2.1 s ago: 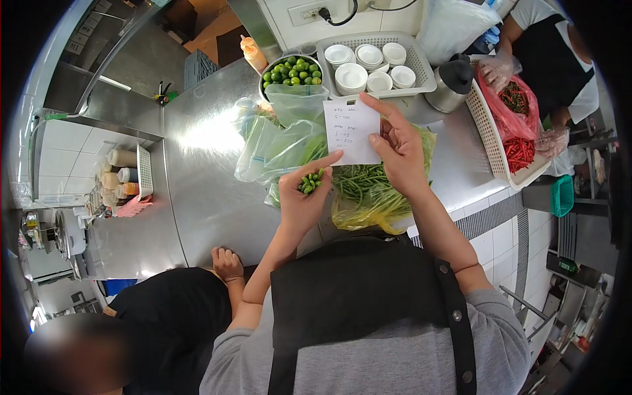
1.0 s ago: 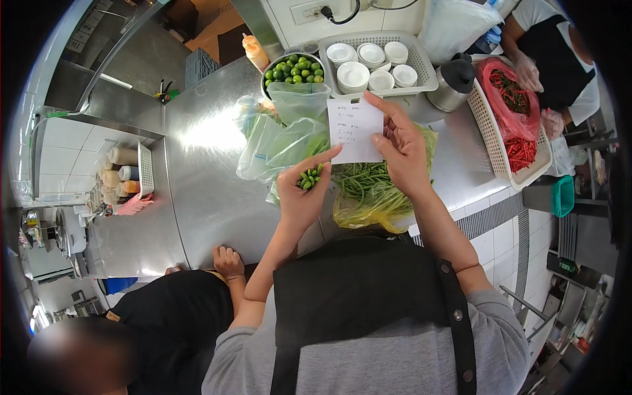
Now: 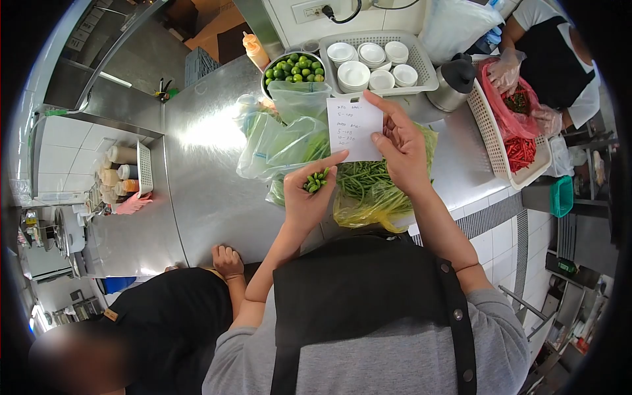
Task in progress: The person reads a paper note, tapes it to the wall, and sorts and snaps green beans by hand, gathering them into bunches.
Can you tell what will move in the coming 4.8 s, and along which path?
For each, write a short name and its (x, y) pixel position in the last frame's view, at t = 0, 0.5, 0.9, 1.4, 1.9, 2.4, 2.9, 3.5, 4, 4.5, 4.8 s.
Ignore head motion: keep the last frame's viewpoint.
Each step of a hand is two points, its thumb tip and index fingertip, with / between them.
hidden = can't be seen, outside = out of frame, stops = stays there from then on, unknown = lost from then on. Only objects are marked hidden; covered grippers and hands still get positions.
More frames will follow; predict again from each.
white handwritten paper note: (355, 128) (357, 128) (354, 127) (354, 127) (356, 128) (356, 133) (342, 143) (333, 151) (256, 137) (235, 136) (219, 146)
bunch of green beans: (315, 182) (318, 181) (316, 180) (312, 179) (280, 170) (288, 175) (290, 172) (290, 166) (223, 167) (208, 168) (196, 177)
left hand: (334, 168)/(343, 154) (336, 169)/(347, 155) (334, 169)/(344, 155) (330, 167)/(339, 154) (301, 157)/(305, 142) (302, 150)/(313, 148) (308, 151)/(315, 148) (311, 146)/(314, 144) (237, 139)/(238, 142) (212, 142)/(211, 151) (198, 153)/(200, 155)
right hand: (374, 138)/(367, 95) (377, 139)/(369, 96) (373, 136)/(366, 93) (373, 136)/(366, 92) (374, 138)/(368, 94) (376, 141)/(369, 98) (362, 150)/(350, 107) (356, 155)/(337, 115) (349, 165)/(333, 127) (343, 166)/(326, 141) (344, 161)/(331, 136)

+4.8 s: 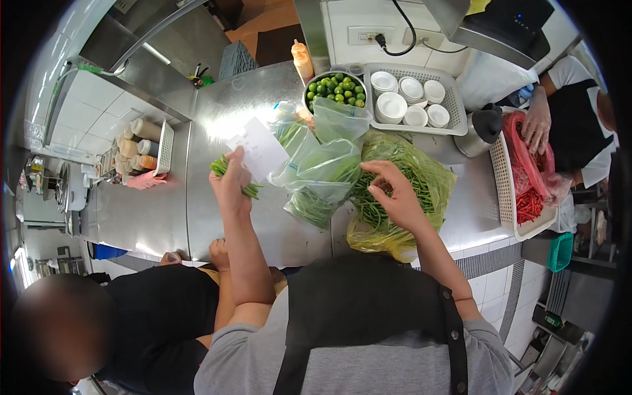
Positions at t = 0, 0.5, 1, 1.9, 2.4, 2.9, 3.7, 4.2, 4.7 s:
white handwritten paper note: (259, 149) (332, 179) (272, 169) (276, 167) (270, 147) (275, 136) (242, 116) (259, 142) (286, 131)
bunch of green beans: (229, 174) (289, 179) (243, 180) (272, 161) (267, 142) (276, 136) (236, 123) (257, 123) (272, 117)
blue tape dispenser: hidden hidden (266, 105) (276, 116) (277, 109) (277, 107) stops
clear plastic bag of beans: (318, 165) (312, 150) (323, 169) (312, 180) stops
small clear plastic bag: (341, 118) (326, 140) (329, 146) (339, 131) stops
left hand: (237, 151)/(238, 153) (310, 171)/(307, 174) (265, 166)/(266, 171) (284, 160)/(283, 160) (278, 142)/(276, 142) (283, 139)/(280, 137) (249, 113)/(249, 115) (274, 124)/(272, 122) (294, 121)/(289, 118)
right hand: (375, 189)/(368, 164) (332, 170)/(335, 146) (340, 162)/(331, 151) (272, 123)/(275, 127) (281, 117)/(283, 121) (287, 124)/(289, 127) (258, 95)/(255, 90) (283, 113)/(245, 73) (307, 80)/(278, 38)

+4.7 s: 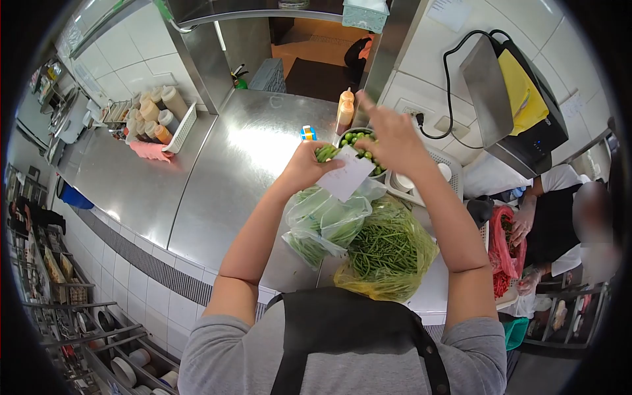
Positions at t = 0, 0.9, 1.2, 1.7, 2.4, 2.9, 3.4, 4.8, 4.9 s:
white handwritten paper note: (346, 173) (390, 54) (394, 57) (395, 57) (406, 71) hidden hidden hidden hidden
bunch of green beans: (326, 153) (365, 49) (364, 49) (365, 47) (318, 238) (339, 283) (339, 284) (353, 214) (353, 212)
left hand: (344, 165)/(338, 160) (383, 52)/(377, 53) (383, 52)/(376, 53) (384, 52)/(374, 54) (336, 218)/(319, 242) (352, 264)/(340, 284) (357, 267)/(360, 273) (378, 206)/(374, 205) (378, 205)/(374, 204)
right hand: (370, 137)/(367, 93) (393, 69)/(389, 45) (400, 70)/(390, 42) (396, 71)/(388, 41) (397, 216)/(398, 193) (408, 245)/(408, 235) (390, 237)/(383, 231) (388, 240)/(387, 237) (388, 236)/(389, 235)

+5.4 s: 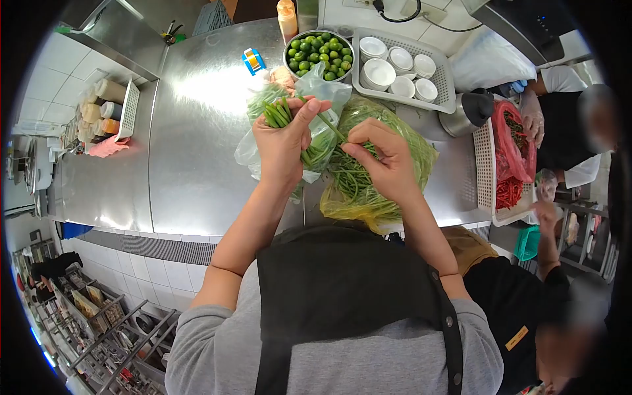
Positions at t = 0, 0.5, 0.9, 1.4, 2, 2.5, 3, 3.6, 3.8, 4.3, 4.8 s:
bunch of green beans: (285, 122) (264, 128) (269, 131) (282, 158) (265, 343) (284, 357) (283, 354) (339, 144) (333, 153) (333, 160) (304, 157)
single green bean: (331, 126) (303, 125) (312, 136) hidden hidden hidden hidden hidden hidden hidden hidden
left hand: (315, 101)/(311, 103) (279, 102)/(280, 104) (297, 109)/(292, 113) (275, 108)/(286, 118) (277, 378)/(299, 386) outside outside (369, 144)/(367, 136) (368, 161)/(362, 149) (358, 169)/(346, 169) (325, 137)/(328, 148)
right hand: (347, 145)/(353, 144) (370, 177)/(375, 176) (341, 162)/(340, 157) (371, 143)/(374, 142) (362, 190)/(356, 189) (362, 191)/(357, 189) (363, 176)/(363, 169) (375, 146)/(382, 130) (365, 151)/(372, 140) (368, 147)/(369, 149) (345, 172)/(348, 175)

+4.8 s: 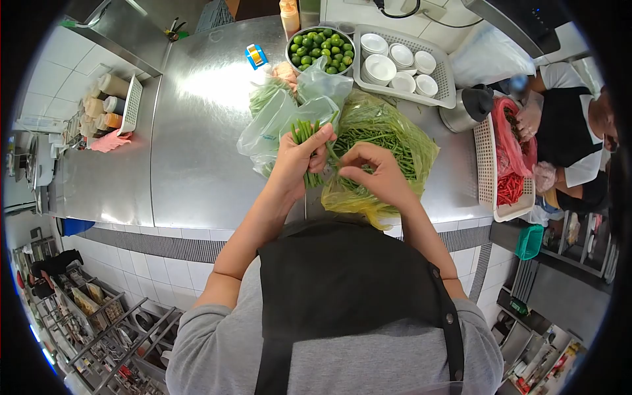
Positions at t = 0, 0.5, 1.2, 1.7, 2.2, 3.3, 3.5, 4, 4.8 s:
bunch of green beans: (306, 146) (303, 145) (318, 150) (327, 155) (310, 143) (330, 152) (334, 151) (308, 150) (293, 144)
single green bean: hidden hidden hidden hidden hidden (359, 146) (356, 148) (342, 152) (333, 148)
left hand: (326, 126)/(329, 137) (317, 121)/(323, 131) (344, 148)/(343, 147) (354, 169)/(347, 164) (338, 132)/(335, 127) (352, 149)/(355, 147) (358, 154)/(356, 153) (327, 128)/(336, 127) (320, 126)/(328, 118)
right hand: (347, 161)/(349, 164) (367, 153)/(365, 149) (355, 148)/(355, 139) (364, 136)/(368, 138) (348, 155)/(349, 160) (363, 140)/(364, 143) (360, 137)/(361, 140) (363, 155)/(365, 158) (354, 174)/(354, 166)

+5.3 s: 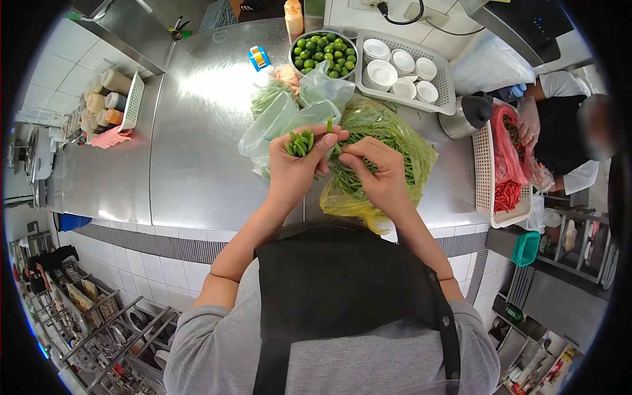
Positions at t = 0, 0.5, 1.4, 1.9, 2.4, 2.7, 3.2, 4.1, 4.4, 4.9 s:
bunch of green beans: (299, 144) (303, 159) (312, 165) (336, 158) (328, 160) (311, 149) (295, 145) (305, 163) (306, 161) (327, 162)
left hand: (333, 134)/(336, 129) (319, 133)/(329, 124) (338, 150)/(345, 150) (362, 161)/(357, 167) (357, 155)/(361, 163) (338, 131)/(345, 137) (317, 122)/(323, 126) (312, 129)/(323, 134) (323, 142)/(329, 142) (352, 168)/(344, 172)
right hand: (344, 160)/(345, 152) (375, 163)/(372, 156) (360, 155)/(361, 150) (366, 145)/(366, 144) (384, 141)/(389, 144) (366, 153)/(362, 156) (354, 172)/(354, 170) (350, 175)/(351, 174) (347, 168)/(349, 165) (357, 149)/(359, 154)

